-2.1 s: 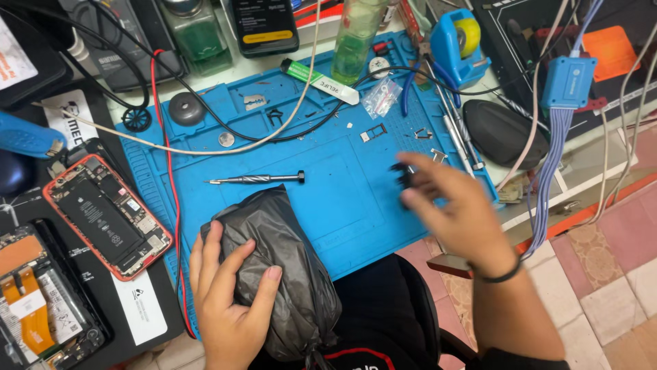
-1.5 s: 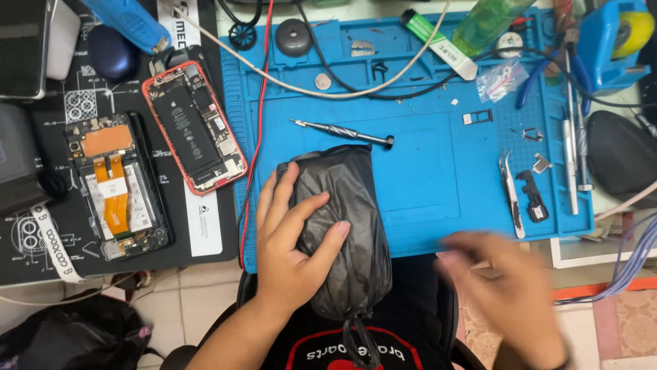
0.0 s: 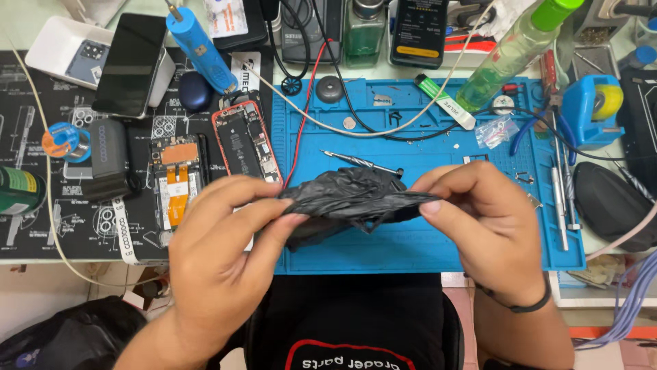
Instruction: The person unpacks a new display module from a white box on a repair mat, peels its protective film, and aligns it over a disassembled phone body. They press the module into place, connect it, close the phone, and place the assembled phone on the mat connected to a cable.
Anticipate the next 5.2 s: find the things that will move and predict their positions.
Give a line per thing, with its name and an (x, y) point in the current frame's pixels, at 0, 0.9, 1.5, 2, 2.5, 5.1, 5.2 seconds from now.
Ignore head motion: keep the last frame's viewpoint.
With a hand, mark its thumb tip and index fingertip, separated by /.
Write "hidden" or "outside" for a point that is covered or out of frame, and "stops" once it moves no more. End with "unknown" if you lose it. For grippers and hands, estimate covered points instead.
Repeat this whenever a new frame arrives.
black plastic bag: (351, 200) (341, 204) (341, 223) (345, 220) (345, 204) hidden hidden
white box tray with black lining: hidden hidden (378, 215) (348, 224) (351, 213) (453, 246) (452, 245)
left hand: (304, 213)/(286, 197) (312, 252)/(305, 203) (339, 249)/(326, 215) (335, 258)/(317, 203) (320, 251)/(312, 200) unknown
right hand: (418, 209)/(425, 196) (366, 225)/(369, 183) (390, 238)/(393, 194) (387, 229)/(355, 198) (381, 219)/(373, 203) (510, 238)/(504, 233) (509, 239)/(501, 234)

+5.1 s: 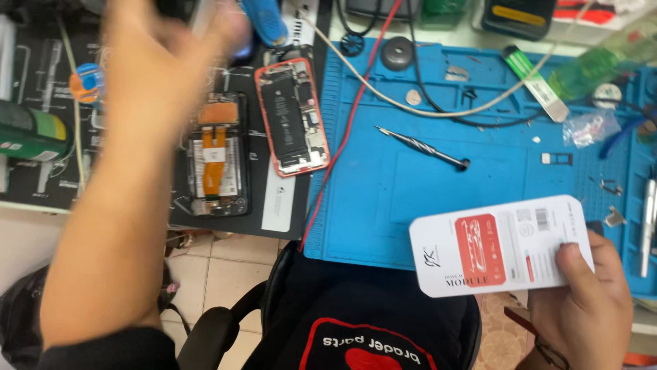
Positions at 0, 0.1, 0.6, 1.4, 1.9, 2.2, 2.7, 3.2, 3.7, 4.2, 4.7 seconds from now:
white box tray with black lining: (500, 247) (499, 247) (503, 257) (572, 283) (596, 298) (612, 313) (614, 309) (558, 247) (411, 223) (374, 332) (389, 364)
white box lid: hidden hidden hidden hidden hidden hidden hidden hidden (395, 231) (360, 330) (381, 363)
opened red phone body: (292, 117) (292, 117) (285, 108) (396, 217) (399, 235) (387, 221) (407, 215) (423, 193) stops
right hand: (573, 250)/(565, 243) (573, 251)/(562, 244) (582, 264)/(572, 251) outside/(629, 287) outside/(653, 295) outside outside (640, 287)/(621, 245) (470, 283)/(449, 226) outside/(386, 277) (383, 368)/(391, 282)

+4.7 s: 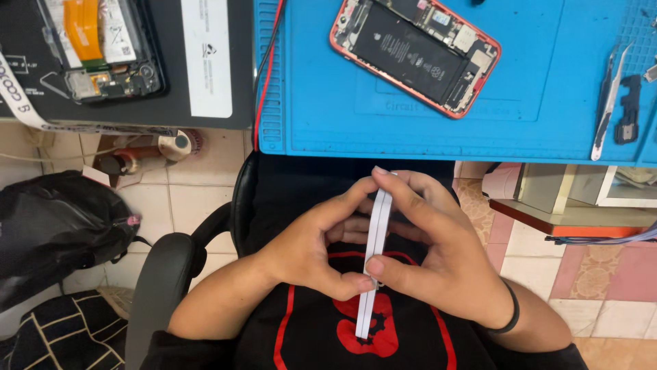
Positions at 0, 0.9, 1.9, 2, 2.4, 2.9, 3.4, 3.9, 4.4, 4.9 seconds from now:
white box tray with black lining: (377, 262) (369, 221) (541, 24) (544, 24) (524, 20) (591, 54) (620, 83) (605, 83) (587, 80) (443, 43)
white box lid: (368, 262) (338, 223) outside outside outside outside outside outside outside outside
blue-backed display module: hidden hidden (563, 0) (548, 15) (521, 19) (591, 54) (620, 83) (605, 83) (587, 80) (443, 46)
left hand: (366, 289)/(382, 178) (359, 249)/(349, 101) (515, 32)/outside (547, 13)/outside outside outside outside outside outside (383, 56)/(417, 15)
right hand: (371, 266)/(376, 172) (351, 217)/(362, 92) outside outside outside outside outside outside outside outside

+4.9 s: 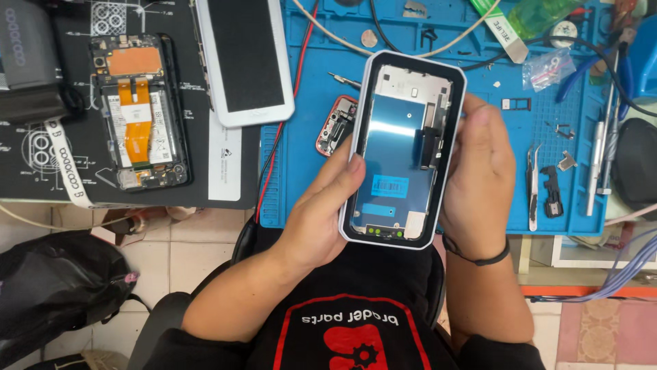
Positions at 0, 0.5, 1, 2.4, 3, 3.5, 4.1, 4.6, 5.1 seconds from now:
white box tray with black lining: (401, 150) (405, 163) (406, 165) (398, 164) (397, 155) (403, 152) (384, 151) (276, 82) (256, 35)
blue-backed display module: (401, 152) (403, 165) (403, 167) (396, 168) (414, 158) (492, 130) (569, 151) (571, 137) (544, 133)
white instruction leaflet: hidden hidden hidden hidden hidden hidden (565, 118) (563, 109) (523, 104)
left hand: (356, 160)/(383, 128) (369, 175)/(392, 148) (369, 181)/(391, 151) (358, 168)/(384, 144) (354, 154)/(389, 141) (366, 166)/(382, 139) (368, 187)/(361, 137) (272, 98)/(260, 55) (243, 51)/outside
right hand: (482, 111)/(451, 95) (445, 115)/(447, 101) (440, 121)/(445, 100) (424, 90)/(438, 100) (427, 86)/(454, 62) (528, 95)/(540, 80) (616, 84)/(619, 79) (626, 74)/(620, 73) (638, 69)/(627, 71)

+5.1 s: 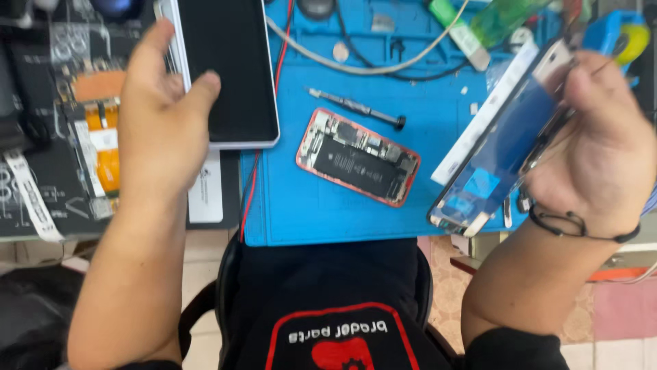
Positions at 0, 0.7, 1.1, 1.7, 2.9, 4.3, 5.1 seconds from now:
white box tray with black lining: (226, 57) (278, 90) (318, 110) (338, 131) (318, 140) (222, 79) (219, 68)
blue-backed display module: (505, 139) (484, 160) (463, 165) (424, 149) (489, 134) (509, 169) (415, 190)
white instruction leaflet: (485, 113) (452, 144) (429, 151) (377, 131) (344, 133) (227, 66) (217, 56)
left hand: (214, 73)/(170, 8) (269, 134)/(225, 71) (304, 152)/(266, 97) (317, 156)/(301, 111) (325, 180)/(297, 139) (273, 119)/(214, 52) (396, 223)/(397, 195)
right hand: (579, 79)/(571, 81) (546, 109)/(537, 115) (522, 112)/(518, 114) (474, 89)/(471, 82) (572, 79)/(537, 90) (518, 153)/(527, 129) (490, 134)/(449, 121)

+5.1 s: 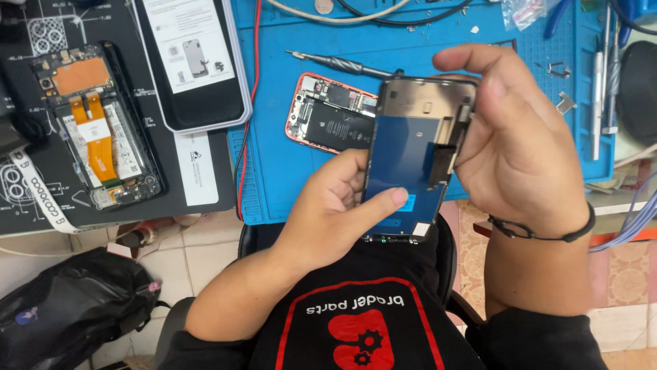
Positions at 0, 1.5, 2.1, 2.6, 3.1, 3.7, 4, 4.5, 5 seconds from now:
blue-backed display module: (416, 159) (455, 150) (431, 127) (401, 139) (260, 31) (399, 81) (403, 85) (407, 94) (407, 97)
opened red phone body: (337, 116) (337, 116) (337, 116) (337, 116) (359, 121) (381, 152) stops
left hand: (398, 196)/(400, 166) (425, 188)/(418, 174) (404, 164)/(416, 114) (354, 159)/(361, 130) (228, 76)/(202, 36) (370, 100)/(363, 74) (376, 100)/(371, 74) (378, 114)/(372, 97) (384, 114)/(378, 96)
right hand: (497, 86)/(452, 77) (459, 137)/(473, 68) (473, 146)/(473, 122) (486, 144)/(488, 102) (383, 181)/(412, 100) (427, 185)/(422, 108) (425, 167)/(436, 113) (415, 136)/(420, 112) (397, 144)/(396, 127)

